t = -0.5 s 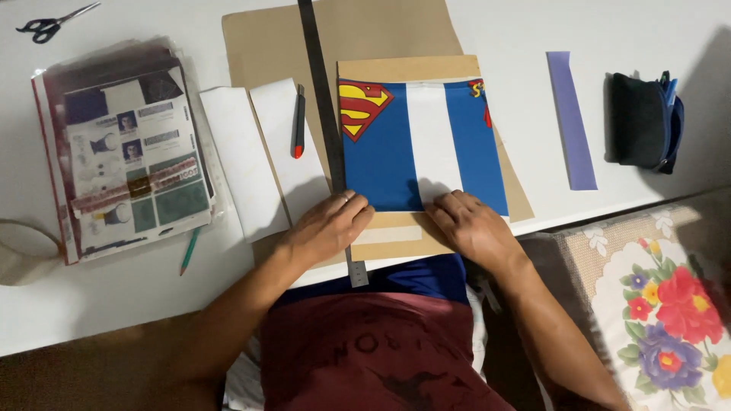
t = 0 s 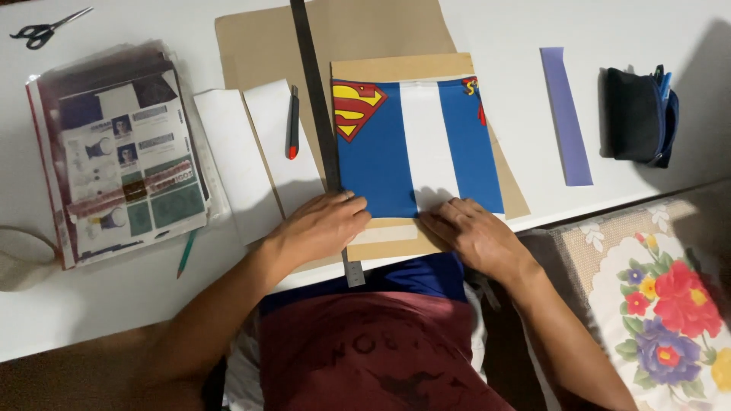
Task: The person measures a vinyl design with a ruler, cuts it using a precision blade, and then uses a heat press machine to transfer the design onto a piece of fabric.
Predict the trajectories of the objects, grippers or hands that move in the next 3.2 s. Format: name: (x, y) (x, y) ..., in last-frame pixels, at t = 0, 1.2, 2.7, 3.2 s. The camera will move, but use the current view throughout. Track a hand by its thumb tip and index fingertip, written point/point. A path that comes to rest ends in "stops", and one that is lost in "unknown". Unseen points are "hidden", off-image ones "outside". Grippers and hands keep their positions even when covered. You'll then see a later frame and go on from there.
blue and white Superman fabric: (416, 146) (415, 147) (417, 134) (423, 126)
tan cardboard backing with white tape strips: (402, 67) (402, 67) (402, 67) (416, 53)
left hand: (362, 230)/(357, 224) (408, 216)/(404, 221) (420, 176)/(425, 172) (388, 185)/(387, 194)
right hand: (437, 230)/(422, 219) (472, 212)/(473, 209) (478, 187)/(478, 182) (490, 183)/(486, 180)

